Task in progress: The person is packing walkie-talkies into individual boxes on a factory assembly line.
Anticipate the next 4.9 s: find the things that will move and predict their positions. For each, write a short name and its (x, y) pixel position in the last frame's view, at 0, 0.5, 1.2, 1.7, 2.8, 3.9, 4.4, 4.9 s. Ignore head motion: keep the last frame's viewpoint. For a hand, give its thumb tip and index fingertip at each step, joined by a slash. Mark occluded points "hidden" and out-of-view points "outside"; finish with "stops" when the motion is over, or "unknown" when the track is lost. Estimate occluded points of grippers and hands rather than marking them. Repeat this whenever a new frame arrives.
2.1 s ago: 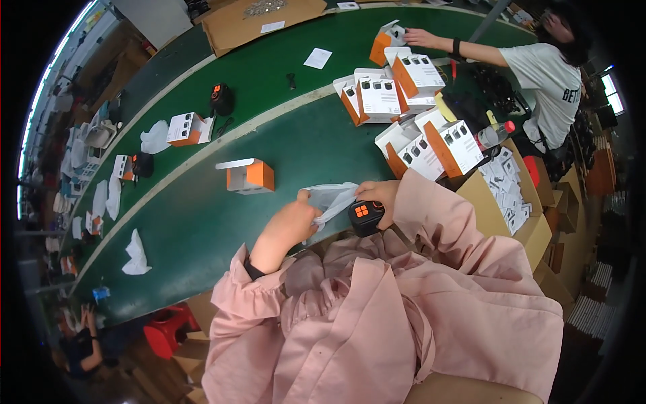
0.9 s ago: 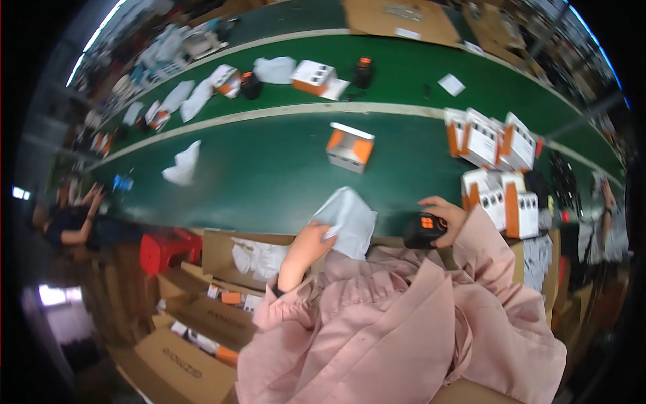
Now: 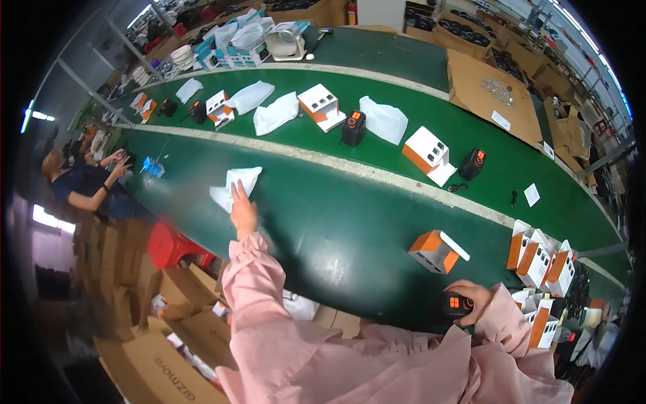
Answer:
black walkie-talkie with orange buttons: (454, 306) (452, 321) (454, 346) (494, 333) (421, 306) (435, 312) (445, 308) hidden
white protective bag: (234, 188) (383, 255) (473, 320) (466, 330) (436, 291) (448, 298) (449, 303) (421, 298)
left hand: (254, 205)/(242, 184) (346, 277)/(349, 275) (450, 333)/(457, 323) (444, 326)/(445, 327) (425, 323)/(424, 298) (427, 325)/(421, 298) (438, 328)/(436, 301) (426, 249)/(430, 230)
right hand: (460, 323)/(451, 294) (462, 332)/(453, 305) (464, 360)/(461, 338) (495, 353)/(504, 318) (437, 314)/(434, 311) (457, 313)/(454, 314) (442, 311)/(446, 290) (439, 303)/(435, 283)

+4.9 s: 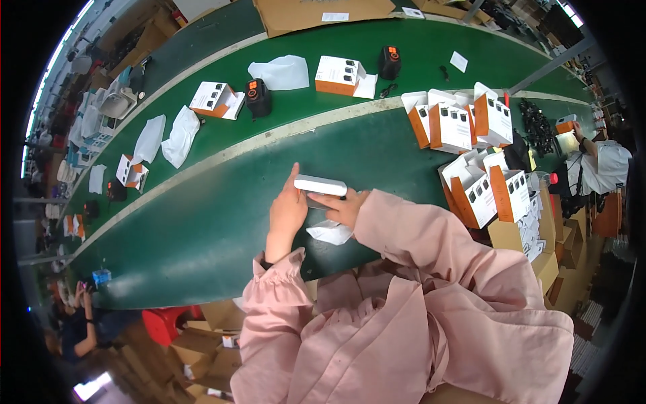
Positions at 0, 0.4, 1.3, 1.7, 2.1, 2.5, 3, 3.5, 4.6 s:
white protective bag: (330, 232) (363, 224) (344, 221) (321, 104) (351, 35) (400, 19) stops
orange and white product box: (321, 192) (324, 206) (349, 216) (323, 100) (347, 30) (402, 25) stops
black walkie-talkie with orange buttons: (390, 63) (390, 63) (390, 63) (390, 63) (410, 41) (408, 47) outside (373, 258) (360, 184)
white protective bag: (280, 73) (280, 73) (280, 73) (280, 73) (280, 73) (295, 51) (287, 70) (308, 181) (330, 211)
left hand: (303, 188)/(299, 167) (300, 209)/(304, 195) (346, 231)/(323, 207) (329, 124)/(304, 103) (352, 39)/(334, 27) (331, 73)/(314, 57) (265, 59)/(260, 53) (273, 171)/(261, 140) (324, 220)/(331, 212)
right hand: (353, 227)/(335, 211) (383, 234)/(364, 210) (354, 230)/(342, 212) (375, 66)/(377, 56) (413, 64)/(429, 53) (408, 67)/(430, 62) (374, 72)/(349, 39) (373, 241)/(345, 212) (368, 210)/(368, 170)

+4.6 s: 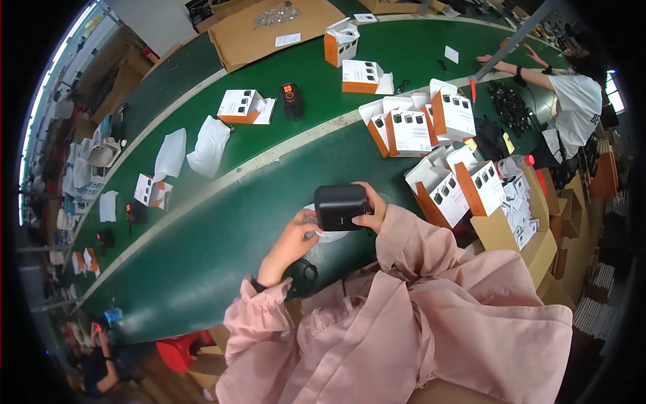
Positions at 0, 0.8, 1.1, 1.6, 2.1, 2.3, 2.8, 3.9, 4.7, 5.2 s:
black walkie-talkie with orange buttons: (341, 207) (330, 224) (330, 212) hidden hidden hidden hidden hidden hidden hidden
white protective bag: (323, 228) (308, 208) (329, 201) hidden hidden hidden (396, 218) (365, 226) (370, 211) (361, 203)
orange and white product box: (361, 77) (361, 77) (361, 77) (361, 77) (361, 77) (403, 61) (372, 88) (336, 194) (343, 179) (337, 174)
small white instruction manual: hidden hidden hidden hidden hidden hidden hidden hidden (285, 141) (268, 122)
left hand: (319, 237)/(324, 229) (317, 240)/(313, 234) (324, 233)/(318, 227) (381, 81)/(380, 51) (390, 81)/(379, 59) (389, 80)/(381, 54) (348, 129)/(323, 92) (331, 210)/(337, 200) (272, 150)/(269, 146) (331, 185)/(327, 159)
right hand: (355, 223)/(349, 188) (346, 211)/(350, 210) (347, 222)/(340, 198) (341, 243)/(337, 224) (364, 247)/(361, 234) (367, 247)/(364, 234) (385, 238)/(378, 218) (367, 215)/(355, 214) (373, 209)/(359, 208) (369, 217)/(352, 206)

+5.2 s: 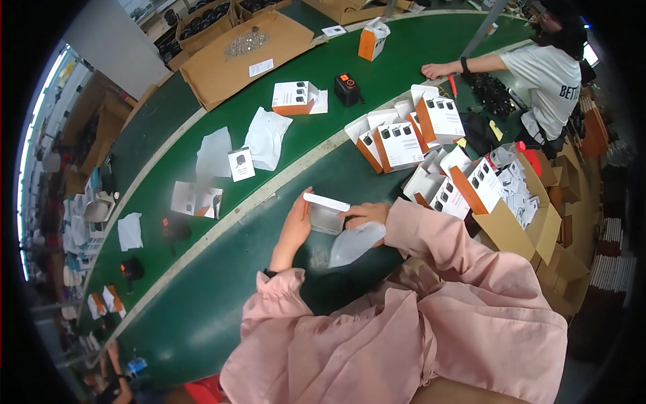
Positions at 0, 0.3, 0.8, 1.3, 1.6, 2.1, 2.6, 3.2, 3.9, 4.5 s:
white protective bag: (355, 243) (362, 249) (349, 251) (258, 59) (338, 49) stops
orange and white product box: (325, 214) (318, 245) (338, 236) (253, 67) (333, 61) stops
black walkie-talkie with orange buttons: (347, 89) (347, 89) (347, 89) (347, 89) (347, 89) (338, 89) (326, 88) (344, 176) stops
white protective bag: (266, 137) (266, 137) (266, 137) (266, 137) (266, 137) (398, 51) (373, 54) (355, 35) (322, 208) (289, 232)
orange and white product box: (295, 98) (295, 98) (295, 98) (295, 98) (295, 98) (295, 98) (295, 98) (351, 60) (349, 164) (296, 212)
white paper leaflet: hidden hidden hidden hidden hidden hidden hidden hidden (370, 162) (313, 136)
left hand: (324, 218)/(316, 191) (320, 229)/(315, 217) (333, 243)/(309, 222) (261, 120)/(240, 115) (291, 123)/(275, 108) (382, 75)/(358, 59) (334, 99)/(326, 76) (330, 94)/(333, 53) (343, 207)/(337, 154) (309, 244)/(259, 218)
right hand: (369, 245)/(349, 237) (341, 245)/(334, 216) (339, 247)/(325, 230) (350, 227)/(343, 209) (357, 227)/(353, 211) (375, 248)/(371, 234) (385, 255)/(380, 241) (371, 249)/(364, 241) (368, 190)/(376, 166) (325, 156)/(340, 137)

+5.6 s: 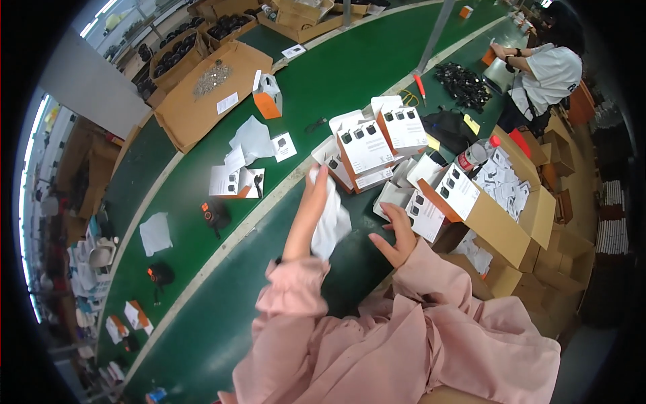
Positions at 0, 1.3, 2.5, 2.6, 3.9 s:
black walkie-talkie with orange buttons: (301, 214) (301, 214) (291, 247) (291, 269) (329, 312)
white protective bag: (330, 218) (314, 301) (278, 305) (281, 305) (295, 321)
left hand: (321, 164)/(322, 166) (313, 320)/(289, 302) (282, 328)/(287, 323) (280, 326)/(287, 322) (281, 338)/(279, 332)
right hand: (373, 241)/(386, 203) (330, 292)/(326, 298) (304, 254)/(299, 233) (307, 273)/(291, 255) (347, 309)/(324, 304)

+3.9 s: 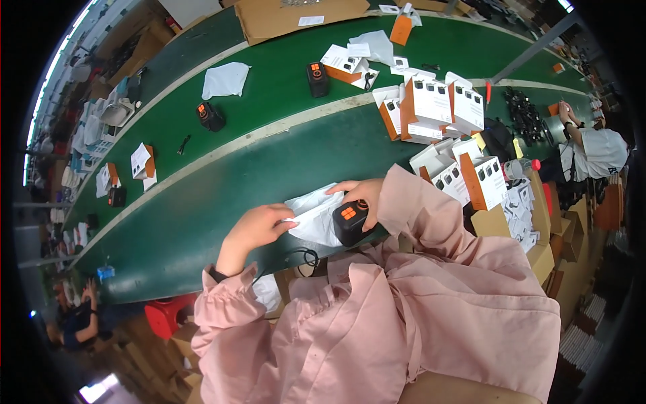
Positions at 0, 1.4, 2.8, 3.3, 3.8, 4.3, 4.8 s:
black walkie-talkie with orange buttons: (351, 221) (314, 210) hidden hidden hidden hidden hidden
white protective bag: (316, 216) (304, 204) hidden (336, 203) (324, 171) (336, 210) (338, 217)
orange and white product box: (346, 66) (346, 66) (394, 45) (381, 7) (313, 86) (310, 180) (316, 198)
left hand: (295, 226)/(294, 220) (300, 236)/(303, 233) (371, 56)/(380, 29) (370, 28)/(391, 20) (298, 125)/(280, 87) (303, 187)/(299, 167) (322, 199)/(314, 175)
right hand: (369, 226)/(348, 213) (329, 223)/(320, 198) (339, 217)/(339, 198) (336, 215)/(339, 193) (344, 186)/(332, 156) (348, 208)/(330, 201) (346, 214)/(335, 209)

